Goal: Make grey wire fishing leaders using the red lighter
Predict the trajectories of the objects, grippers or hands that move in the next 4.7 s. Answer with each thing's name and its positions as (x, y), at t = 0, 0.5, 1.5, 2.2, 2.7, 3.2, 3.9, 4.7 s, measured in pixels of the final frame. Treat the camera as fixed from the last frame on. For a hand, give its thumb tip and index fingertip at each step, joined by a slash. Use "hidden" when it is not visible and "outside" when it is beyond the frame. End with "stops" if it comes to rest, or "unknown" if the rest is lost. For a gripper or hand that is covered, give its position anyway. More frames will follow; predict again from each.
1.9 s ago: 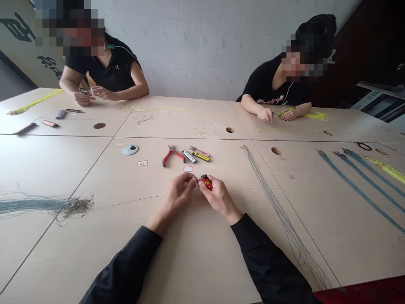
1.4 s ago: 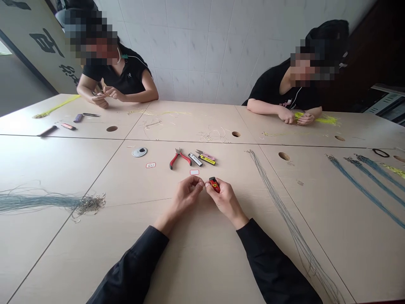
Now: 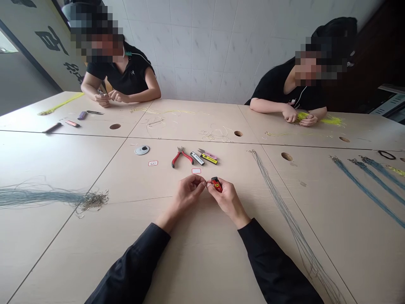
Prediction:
left hand: (207, 182)/(206, 185) (204, 180)/(204, 184) (209, 184)/(208, 188) (210, 185)/(210, 189) (207, 187)/(207, 190) (205, 190)/(205, 191) (205, 188)/(206, 190) (209, 185)/(209, 189)
right hand: (208, 183)/(207, 187) (207, 182)/(210, 190) (212, 179)/(219, 197) (214, 179)/(222, 196) (218, 178)/(223, 195) (213, 180)/(221, 197) stops

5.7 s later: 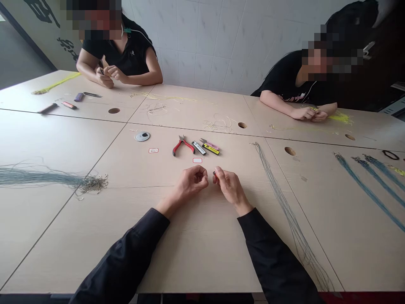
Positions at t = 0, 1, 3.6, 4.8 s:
red lighter: (215, 176) (213, 179) hidden outside
grey wire leader: (144, 187) (140, 188) hidden (302, 214)
left hand: (205, 179)/(205, 181) (200, 166)/(197, 172) (192, 163)/(195, 158) (192, 164)/(196, 159)
right hand: (215, 169)/(217, 185) (204, 179)/(209, 186) unknown

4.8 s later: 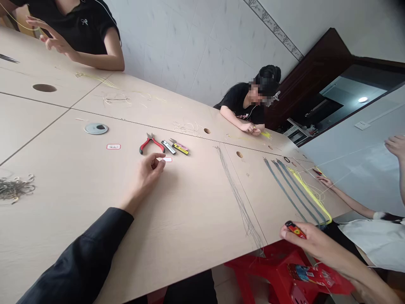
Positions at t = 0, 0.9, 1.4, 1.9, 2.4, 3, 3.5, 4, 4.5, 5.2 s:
red lighter: (295, 229) (272, 259) (242, 251) (199, 240) (174, 190) (172, 191) (172, 190) (172, 189) (172, 188) (196, 173)
grey wire leader: (248, 198) (237, 199) hidden hidden hidden hidden hidden hidden hidden hidden
grey wire leader: hidden hidden hidden hidden hidden hidden hidden outside outside (109, 175)
left hand: (163, 162)/(167, 158) (164, 162)/(167, 157) (164, 162)/(167, 158) (132, 168)/(140, 170) outside (15, 221)/(19, 222) (5, 206)/(5, 213) (13, 192)/outside (14, 188)/outside (180, 172)/(182, 174)
right hand: (281, 234)/(292, 241) (263, 258)/(263, 254) unknown

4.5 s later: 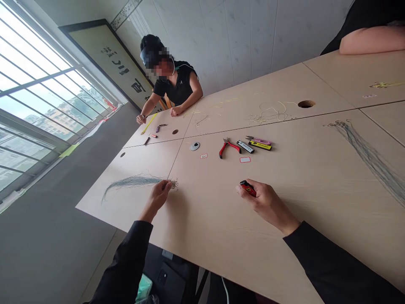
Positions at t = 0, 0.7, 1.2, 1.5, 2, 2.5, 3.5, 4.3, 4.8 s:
red lighter: (248, 188) (279, 170) (321, 163) (354, 157) (278, 170) (278, 170) (272, 175) (275, 172) (276, 172)
grey wire leader: (137, 181) (200, 176) (227, 168) (246, 163) (222, 160) (221, 160) (221, 161) (223, 164) (223, 164)
left hand: (172, 182)/(171, 189) (256, 171)/(260, 173) (214, 159)/(212, 150) (211, 160)/(216, 156) (255, 171)/(257, 171) (255, 173)/(254, 176) (256, 175)/(255, 179) (255, 174)/(258, 177) (253, 171)/(255, 174)
right hand: (237, 188)/(252, 197) (260, 169)/(260, 173) unknown

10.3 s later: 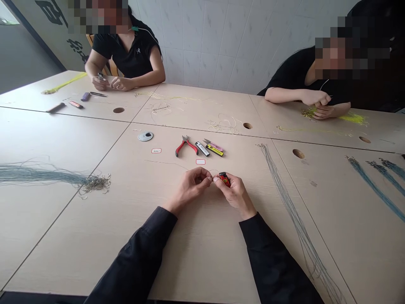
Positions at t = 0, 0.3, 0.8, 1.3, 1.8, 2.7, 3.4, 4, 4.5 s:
red lighter: (225, 179) (224, 178) (224, 178) (218, 182) (217, 182) (223, 171) (219, 179) (217, 180) (216, 181)
right hand: (214, 178)/(214, 183) (214, 178)/(215, 184) (215, 177)/(216, 183) (219, 172)/(224, 191) (218, 173)/(223, 190) (224, 170)/(219, 170) (223, 170)/(217, 184) (220, 171)/(225, 189) (218, 174)/(224, 190)

